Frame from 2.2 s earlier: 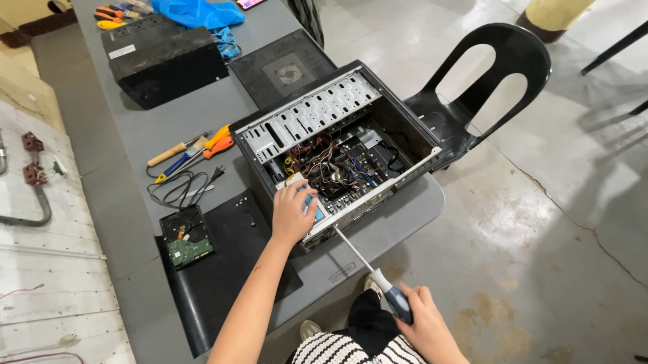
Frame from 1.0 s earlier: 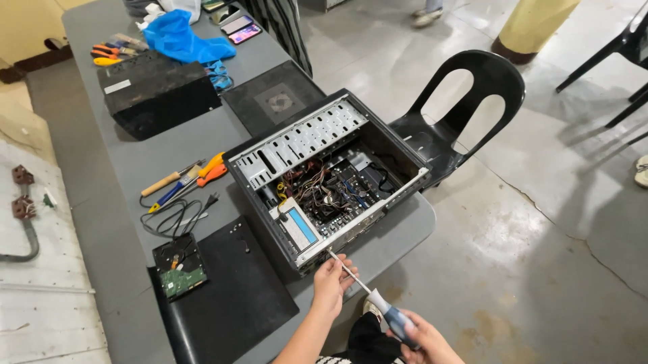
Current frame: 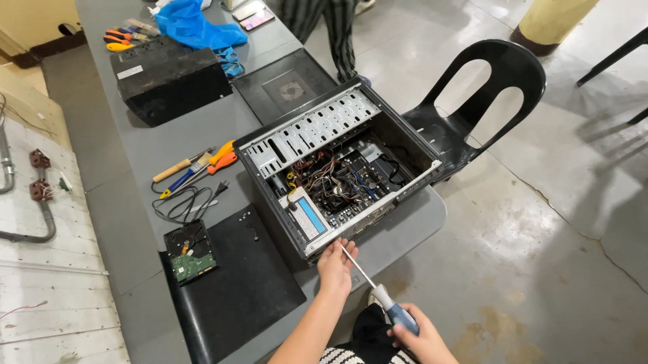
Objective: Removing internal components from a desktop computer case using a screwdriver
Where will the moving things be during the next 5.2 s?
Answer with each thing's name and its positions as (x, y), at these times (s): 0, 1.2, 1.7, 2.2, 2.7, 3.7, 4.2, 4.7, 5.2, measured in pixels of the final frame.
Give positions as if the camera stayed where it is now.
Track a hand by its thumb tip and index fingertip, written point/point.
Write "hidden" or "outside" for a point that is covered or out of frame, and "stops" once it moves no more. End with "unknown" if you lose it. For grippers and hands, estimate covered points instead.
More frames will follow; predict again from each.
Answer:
blue and white handled screwdriver: (383, 295) (391, 307) (390, 303) (402, 311) (378, 293) (373, 297) stops
left hand: (337, 243)/(341, 241) (331, 252)/(335, 255) (249, 239)/(250, 237) (246, 216)/(245, 211) (318, 294)/(315, 282) (341, 256)/(335, 254) (339, 256)/(336, 255) (361, 271)/(355, 266) (341, 242)/(338, 229)
right hand: (394, 324)/(393, 313) (408, 340)/(409, 314) (406, 333)/(407, 306) (418, 337)/(419, 313) (393, 317)/(393, 301) (385, 319)/(385, 303) (377, 321)/(383, 303) stops

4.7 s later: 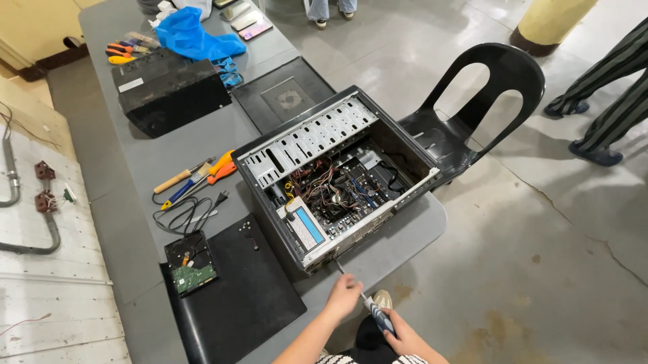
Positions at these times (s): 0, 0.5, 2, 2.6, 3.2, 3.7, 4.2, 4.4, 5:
left hand: (360, 282)/(355, 277) (339, 255)/(336, 241) (328, 225)/(324, 216) (328, 225)/(322, 231) (327, 224)/(322, 231) (327, 225)/(322, 231) (319, 260)/(329, 259) (336, 290)/(341, 281) (342, 262)/(341, 263)
right hand: (384, 331)/(379, 309) (381, 332)/(383, 311) (383, 328)/(380, 318) (378, 317)/(376, 297) (385, 325)/(395, 313) (384, 332)/(393, 315) (382, 333)/(392, 316) (389, 325)/(385, 308) (386, 336)/(393, 304)

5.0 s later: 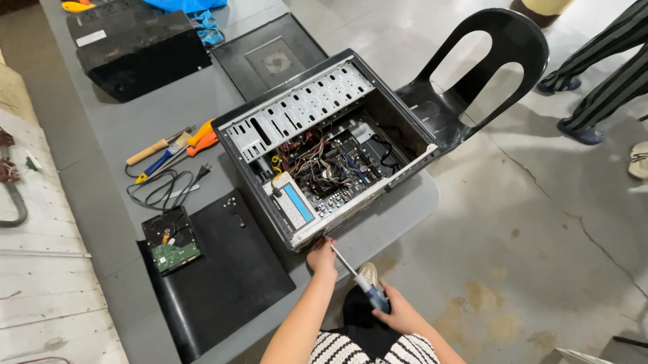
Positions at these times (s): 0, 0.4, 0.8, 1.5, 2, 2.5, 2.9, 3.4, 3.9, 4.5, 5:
blue and white handled screwdriver: (362, 282) (363, 278) (363, 282) (365, 281) (364, 281) (365, 282) (382, 303) (381, 298) (377, 303) (360, 295) (338, 300)
left hand: (330, 238)/(330, 239) (328, 240)/(330, 240) (328, 239)/(326, 240) (336, 254)/(330, 247) (328, 237)/(328, 239) (323, 237)/(328, 240) (309, 264)/(322, 271) (211, 233)/(214, 223) (220, 211)/(219, 209) (265, 256)/(267, 250) (300, 258)/(302, 257)
right hand: (373, 311)/(381, 279) (377, 307)/(377, 282) (372, 311)/(380, 296) (374, 310)/(380, 293) (376, 309)/(378, 292) (380, 309)/(378, 286) (411, 321)/(396, 307) (405, 322)/(394, 310) (389, 304)/(383, 303) (370, 314)/(369, 302) (344, 318)/(345, 308)

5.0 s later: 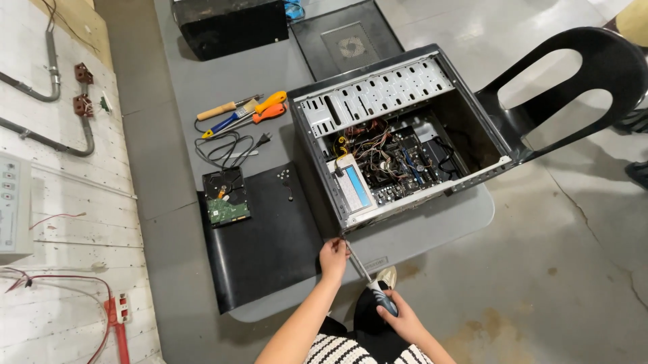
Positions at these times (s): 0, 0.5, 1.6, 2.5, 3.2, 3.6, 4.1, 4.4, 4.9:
blue and white handled screwdriver: (375, 288) (368, 292) (368, 294) (360, 291) (356, 298) (354, 300) (357, 295) stops
left hand: (342, 241)/(343, 240) (342, 241)/(343, 241) (322, 224)/(310, 214) (311, 202)/(304, 197) (358, 286)/(356, 267) (362, 289)/(356, 277) (356, 290)/(356, 280) (366, 286)/(356, 281) (366, 282)/(357, 279)
right hand: (378, 307)/(379, 298) (372, 321)/(372, 296) (376, 307)/(361, 302) (362, 321)/(371, 292) (359, 331)/(367, 301) (352, 324)/(362, 317) (364, 329)/(362, 306) (354, 332)/(364, 313) (355, 323)/(364, 311)

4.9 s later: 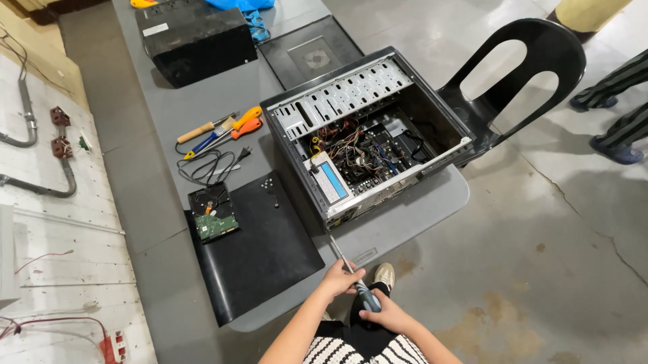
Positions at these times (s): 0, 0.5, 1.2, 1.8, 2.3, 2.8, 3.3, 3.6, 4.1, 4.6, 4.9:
blue and white handled screwdriver: (359, 285) (365, 284) (364, 282) (383, 282) (388, 284) (389, 288) (372, 280) stops
left hand: (364, 271)/(355, 270) (369, 267)/(360, 268) (367, 263)/(356, 266) (333, 237)/(330, 238) (330, 234)/(331, 238) (330, 235)/(331, 236) (328, 237)/(330, 237) (331, 236)/(330, 237) (329, 235)/(330, 236) (330, 236)/(330, 237) (331, 236)/(337, 236)
right hand: (359, 312)/(365, 300) (370, 312)/(369, 283) (368, 309)/(373, 286) (388, 306)/(392, 292) (397, 307)/(399, 293) (399, 309)/(398, 295) (381, 299)/(379, 287) stops

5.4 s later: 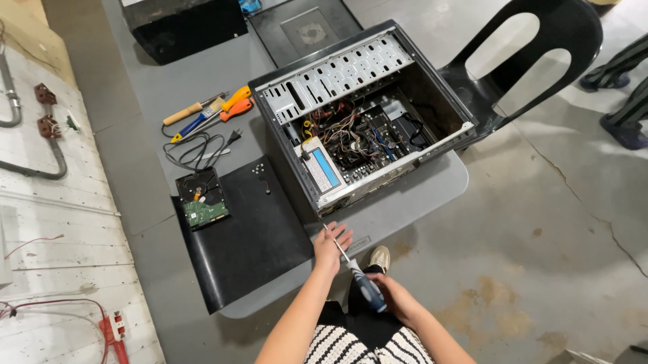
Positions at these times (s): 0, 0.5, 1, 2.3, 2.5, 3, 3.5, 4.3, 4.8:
blue and white handled screwdriver: (354, 268) (361, 267) (372, 274) (377, 271) (377, 272) (376, 271) (375, 270) (368, 271) (364, 267)
left hand: (327, 228)/(335, 224) (326, 221)/(323, 222) (322, 219)/(324, 223) (317, 234)/(316, 227) (304, 225)/(299, 224) (299, 231)/(297, 228) (308, 222)/(294, 216) (301, 224)/(296, 220) (300, 211)/(306, 212)
right hand: (377, 275)/(362, 277) (368, 293)/(373, 277) (381, 298)/(386, 282) (386, 297)/(391, 283) (385, 297)/(390, 283) (385, 297)/(390, 282) (384, 295)/(389, 281) (377, 294)/(381, 280) (373, 290)/(377, 277)

